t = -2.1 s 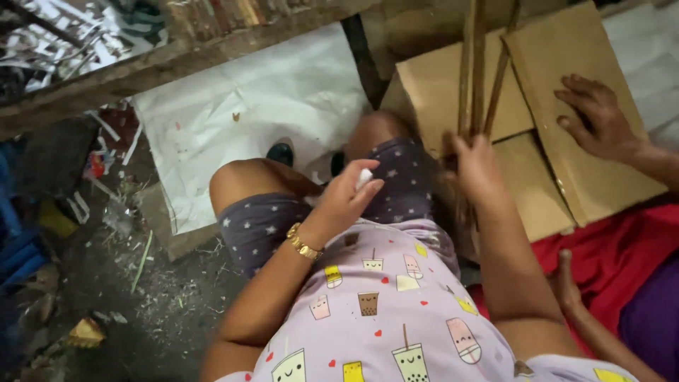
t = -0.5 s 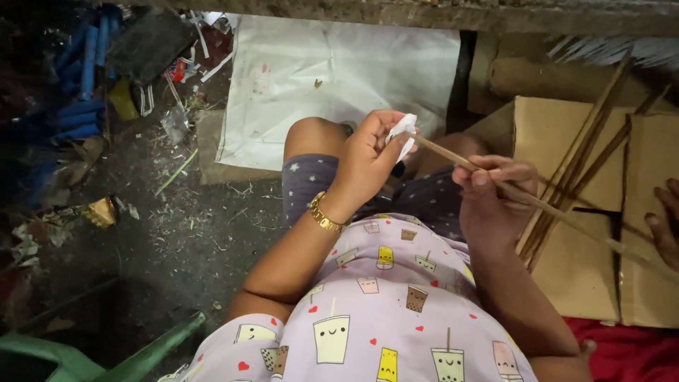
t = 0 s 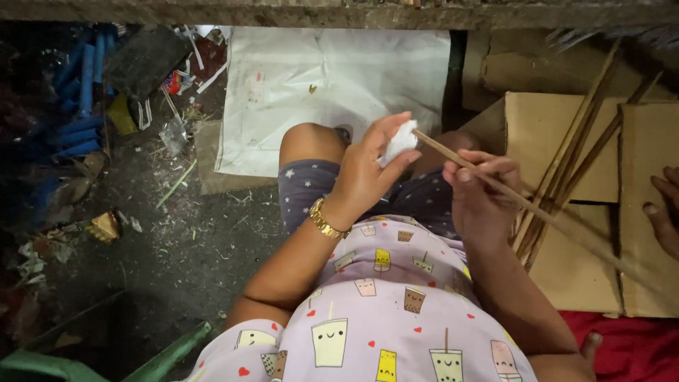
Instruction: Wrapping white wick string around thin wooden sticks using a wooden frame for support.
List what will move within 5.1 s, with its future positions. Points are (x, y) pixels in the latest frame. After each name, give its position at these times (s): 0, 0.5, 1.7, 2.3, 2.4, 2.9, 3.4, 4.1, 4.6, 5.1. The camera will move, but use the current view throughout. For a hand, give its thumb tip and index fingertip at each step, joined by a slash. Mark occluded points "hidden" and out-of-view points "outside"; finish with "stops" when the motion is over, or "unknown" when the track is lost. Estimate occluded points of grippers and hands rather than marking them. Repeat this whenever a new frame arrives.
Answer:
bundle of white wick strings: (399, 142) (333, 126) (437, 143) (452, 143) (449, 144) (447, 141) (448, 142) (437, 152) (434, 150) (436, 146)
thin wooden stick: (536, 210) (441, 131) (410, 119) (409, 114) (401, 119) (416, 106) (414, 109) (380, 119) (402, 114) (413, 118)
left hand: (410, 147)/(405, 115) (265, 85)/(271, 82) (447, 148)/(442, 136) (429, 139)/(440, 132) (438, 143)/(449, 134) (435, 145)/(436, 141) (435, 141)/(434, 129) (423, 132)/(420, 118) (420, 138)/(420, 137) (416, 132)/(427, 132)
right hand: (466, 172)/(481, 172) (621, 171)/(618, 169) (473, 137)/(465, 120) (468, 142)/(462, 131) (463, 141)/(458, 131) (476, 134)/(470, 119) (465, 142)/(461, 119) (470, 130)/(456, 124) (464, 132)/(457, 123) (461, 135)/(458, 122)

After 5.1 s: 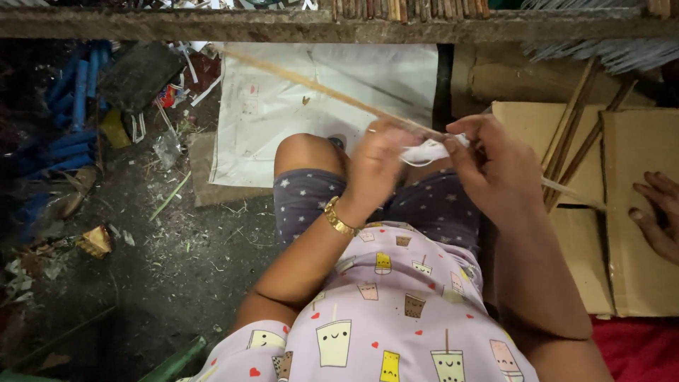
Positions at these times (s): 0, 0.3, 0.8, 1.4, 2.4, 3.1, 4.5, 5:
bundle of white wick strings: (432, 152) (434, 154) (432, 151) (444, 158) (445, 153) (523, 143) (458, 162) (454, 161)
thin wooden stick: (408, 125) (405, 124) (402, 119) (439, 132) (449, 119) (506, 38) (400, 106) (388, 103)
left hand: (412, 138)/(423, 138) (418, 144)/(426, 141) (427, 142)/(433, 140) (373, 122)/(384, 120) (310, 95)/(320, 86) (354, 135)/(362, 148) (457, 154)/(456, 151) (421, 136)/(430, 127)
right hand: (456, 140)/(452, 128) (454, 140)/(453, 128) (458, 144)/(453, 125) (474, 141)/(469, 134) (491, 135)/(488, 125) (594, 102)/(590, 95) (495, 154)/(492, 148) (484, 151)/(500, 149)

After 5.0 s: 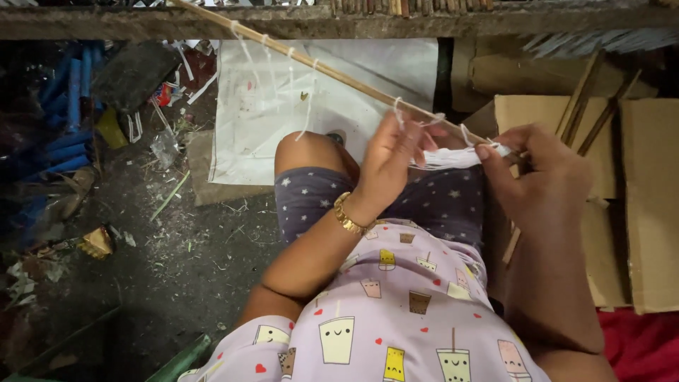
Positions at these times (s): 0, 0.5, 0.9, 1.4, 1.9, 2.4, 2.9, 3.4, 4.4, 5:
bundle of white wick strings: (456, 158) (470, 159) (444, 157) (459, 156) (466, 158) (462, 156) (465, 142) (468, 146) (476, 156) (487, 147)
thin wooden stick: (387, 100) (352, 85) (365, 89) (386, 89) (409, 87) (394, 81) (411, 76) (402, 73) (382, 67) (380, 65)
left hand: (422, 133)/(431, 124) (463, 163)/(461, 154) (422, 131)/(423, 132) (387, 105)/(402, 98) (370, 92)/(373, 92) (410, 107)/(423, 122) (338, 80)/(351, 66) (354, 125)/(362, 136) (449, 125)/(462, 124) (483, 148)/(486, 146)
right hand: (487, 147)/(503, 146) (486, 146)/(483, 139) (472, 149)/(488, 141) (497, 146)/(503, 141) (515, 144)/(521, 142) (510, 136)/(514, 137) (517, 127)/(528, 122) unknown

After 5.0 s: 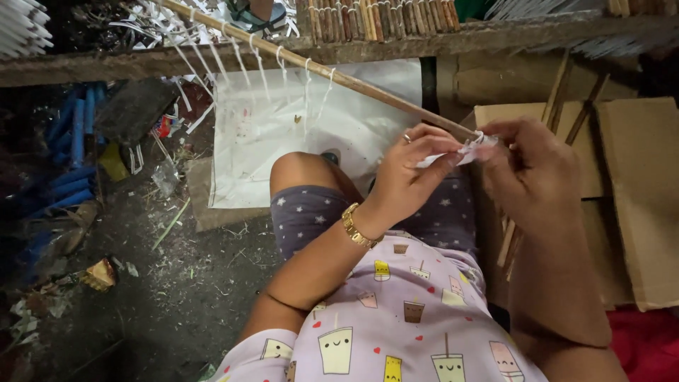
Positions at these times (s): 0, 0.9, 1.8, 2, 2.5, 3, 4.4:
bundle of white wick strings: (462, 154) (451, 158) (451, 159) (455, 164) (446, 164) (433, 164) (489, 152)
thin wooden stick: (355, 86) (307, 86) (319, 83) (283, 97) (284, 89) (285, 83) (406, 64)
left hand: (457, 155)/(460, 153) (432, 151)/(441, 144) (423, 142)/(437, 143) (446, 167)/(451, 156) (411, 151)/(418, 128) (398, 135)/(397, 133) (378, 146)/(384, 130)
right hand: (486, 143)/(488, 133) (460, 150)/(480, 140) (494, 152)/(477, 141) (474, 153)/(476, 148) (473, 153)/(474, 146) (470, 149)/(456, 133) (556, 122)/(549, 113)

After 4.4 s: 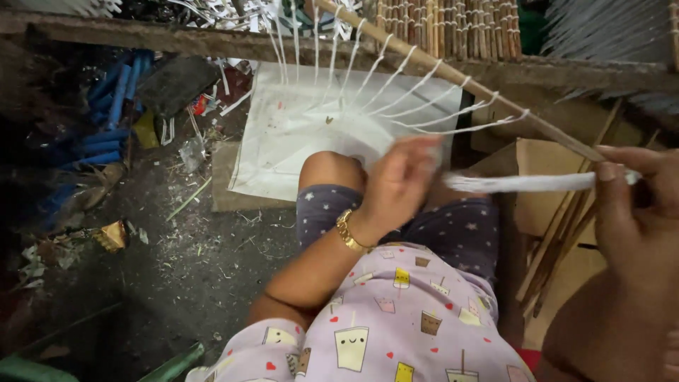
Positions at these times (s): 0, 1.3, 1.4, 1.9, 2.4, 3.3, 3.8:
bundle of white wick strings: (536, 183) (508, 186) (497, 187) (506, 185) (508, 188) (514, 203) (537, 216)
thin wooden stick: (467, 83) (366, 78) (344, 79) (365, 76) (380, 73) (327, 107) (358, 121)
left hand: (425, 157)/(433, 143) (496, 189)/(504, 184) (481, 175)/(492, 172) (499, 180)/(514, 176) (500, 187)/(506, 184) (405, 137)/(412, 134) (456, 173)/(464, 177)
right hand: (612, 164)/(606, 154) (531, 180)/(535, 169) (522, 178)/(535, 173) (520, 177)/(529, 164) (540, 176)/(535, 164) (608, 220)/(612, 211) (634, 210)/(646, 201)

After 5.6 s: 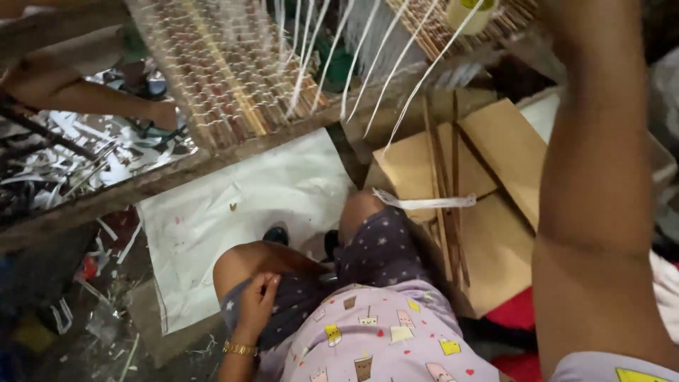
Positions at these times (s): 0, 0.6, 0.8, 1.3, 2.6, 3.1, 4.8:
bundle of white wick strings: (424, 203) (424, 203) (424, 203) (424, 203) (428, 208) (410, 216) (290, 288)
left hand: (278, 277)/(281, 280) (284, 272)/(284, 282) (283, 272)/(285, 279) (282, 270)/(280, 280) (292, 277)/(288, 284) (391, 247)/(387, 218) (293, 311)/(293, 309)

